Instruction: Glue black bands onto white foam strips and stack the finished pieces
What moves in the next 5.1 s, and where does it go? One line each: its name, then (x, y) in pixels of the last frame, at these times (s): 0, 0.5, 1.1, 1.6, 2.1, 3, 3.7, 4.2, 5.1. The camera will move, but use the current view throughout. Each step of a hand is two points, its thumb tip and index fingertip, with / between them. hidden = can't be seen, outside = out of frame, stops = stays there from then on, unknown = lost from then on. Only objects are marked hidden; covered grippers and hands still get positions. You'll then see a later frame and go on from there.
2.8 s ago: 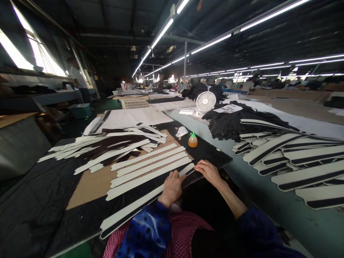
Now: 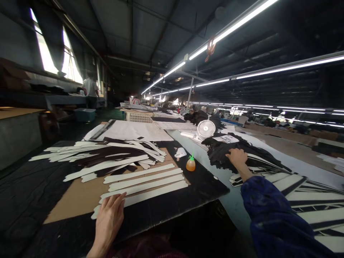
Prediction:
white foam strip: (144, 195) (144, 195) (144, 195) (144, 195) (146, 194) (155, 205) (149, 211) stops
black fabric band: hidden (232, 156) (217, 171) (165, 217) (187, 183) (186, 183) (158, 214) stops
left hand: (124, 199)/(126, 192) (125, 199)/(128, 195) (149, 204)/(152, 196) (164, 215)/(165, 219) (93, 206)/(102, 201) (103, 215)/(111, 210) (106, 222)/(109, 221) (104, 223)/(109, 224) (103, 226)/(108, 224)
right hand: (227, 154)/(229, 151) (230, 153)/(230, 153) (206, 172)/(205, 175) (166, 217)/(163, 207) (186, 173)/(186, 179) (186, 185)/(184, 181) (114, 222)/(110, 223) (110, 225)/(107, 227) (109, 224)/(106, 228)

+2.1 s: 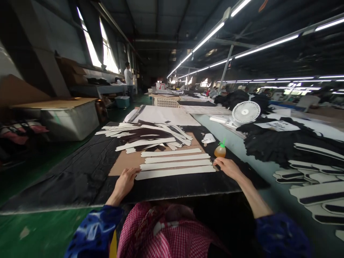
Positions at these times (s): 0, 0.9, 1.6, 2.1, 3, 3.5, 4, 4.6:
white foam strip: (175, 171) (184, 182) (179, 186) stops
black fabric band: (216, 169) (215, 169) (186, 190) (185, 190) (185, 189) (186, 188) stops
left hand: (136, 172)/(141, 170) (143, 180)/(148, 177) (145, 185)/(147, 185) (144, 185)/(147, 187) (143, 188)/(146, 187) (141, 188)/(146, 187) (144, 188)/(146, 186) (145, 188)/(146, 186)
right hand: (216, 160)/(215, 165) (216, 171)/(213, 167) (151, 187)/(148, 187) (148, 188)/(146, 189) (147, 187)/(145, 189) (149, 186)/(146, 190) (152, 183)/(152, 181) (158, 185)/(161, 187)

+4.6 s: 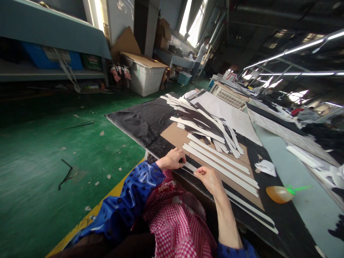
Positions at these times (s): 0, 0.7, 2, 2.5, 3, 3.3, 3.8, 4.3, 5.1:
white foam strip: (224, 191) (225, 186) (220, 187) (219, 186) (220, 186) (212, 184) stops
black fabric band: (226, 196) (226, 192) (219, 191) (217, 189) (218, 189) (211, 187) stops
left hand: (182, 165)/(184, 164) (190, 168)/(196, 170) (199, 172)/(203, 175) (202, 177)/(208, 182) (203, 173)/(209, 177) (212, 184)/(217, 187) (211, 184)/(220, 190) (212, 184)/(219, 193) (214, 184)/(222, 188)
right hand: (196, 172)/(196, 175) (195, 173)/(196, 174) (204, 180)/(206, 182) (221, 189)/(224, 191) (219, 190)/(222, 192) (213, 187)/(218, 188) (234, 200)/(237, 203) stops

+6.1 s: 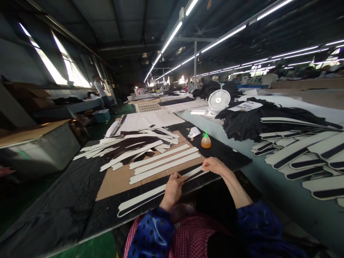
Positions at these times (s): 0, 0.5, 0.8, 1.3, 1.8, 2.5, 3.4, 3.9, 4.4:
white foam strip: (166, 187) (164, 188) (164, 188) (164, 188) (163, 189) (174, 182) (169, 189) (170, 188) (177, 177)
black fabric band: (166, 191) (165, 192) (164, 192) (164, 192) (164, 193) (175, 187) (170, 194) (172, 192) (178, 182)
left hand: (180, 183)/(189, 177) (182, 181)/(190, 179) (182, 180)/(190, 179) (182, 181)/(190, 180) (182, 180)/(190, 179) (182, 184)/(190, 180) (185, 185)/(194, 182) (185, 186)/(193, 182) (180, 178)/(186, 170)
right hand: (205, 169)/(204, 170) (204, 170)/(204, 170) (207, 169)/(205, 170) (211, 164)/(210, 166) (209, 170)/(206, 171) (207, 172)/(205, 173) (210, 173)/(211, 170) (210, 163)/(208, 166) (205, 167)/(205, 175)

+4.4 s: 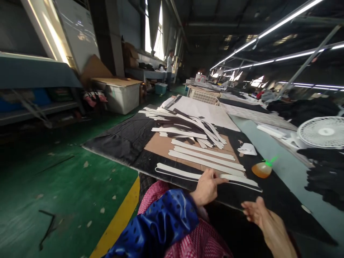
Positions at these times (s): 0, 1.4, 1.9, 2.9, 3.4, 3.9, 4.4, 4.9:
white foam strip: (203, 178) outside hidden hidden hidden hidden hidden hidden
black fabric band: (202, 182) outside hidden hidden hidden hidden hidden hidden
white foam strip: (205, 163) (205, 163) (205, 163) (205, 163) (217, 184) stops
black fabric band: hidden hidden (341, 191) (257, 178) (303, 212) (276, 213) (211, 193) (198, 176)
left hand: (216, 183)/(227, 181) (176, 152)/(179, 149) (175, 155)/(178, 153) (168, 151)/(175, 147) (176, 165)/(181, 162) (193, 173)/(192, 176) (209, 185)/(206, 192) (172, 161)/(175, 163)
right hand: (253, 195)/(243, 201) outside (338, 189)/(339, 185) (243, 169)/(240, 169) (272, 194)/(264, 191) (248, 192)/(242, 196) (209, 193)/(206, 185) (189, 172)/(187, 171)

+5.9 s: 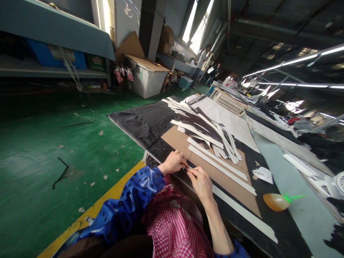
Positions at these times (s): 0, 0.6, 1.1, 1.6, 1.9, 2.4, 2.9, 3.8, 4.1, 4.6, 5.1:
black fabric band: (199, 181) (198, 181) (197, 179) (196, 178) (196, 178) (197, 182) (199, 183) (201, 185) (202, 187) (201, 186) (199, 185)
left hand: (186, 166)/(188, 168) (185, 167)/(187, 168) (185, 168)/(187, 168) (185, 168)/(187, 167) (186, 167)/(188, 167) (189, 175)/(198, 175) (196, 198)/(204, 196) (198, 185)/(203, 184) (197, 185)/(206, 181) (195, 186)/(203, 178) (192, 181)/(197, 176)
right hand: (189, 171)/(186, 170) (189, 171)/(185, 170) (197, 174)/(198, 178) (196, 175)/(198, 179) (196, 175)/(198, 179) (196, 175)/(197, 179) (196, 175)/(197, 179) (200, 177)/(197, 179) (200, 178)/(197, 178) (199, 176)/(197, 178) (196, 175)/(196, 177)

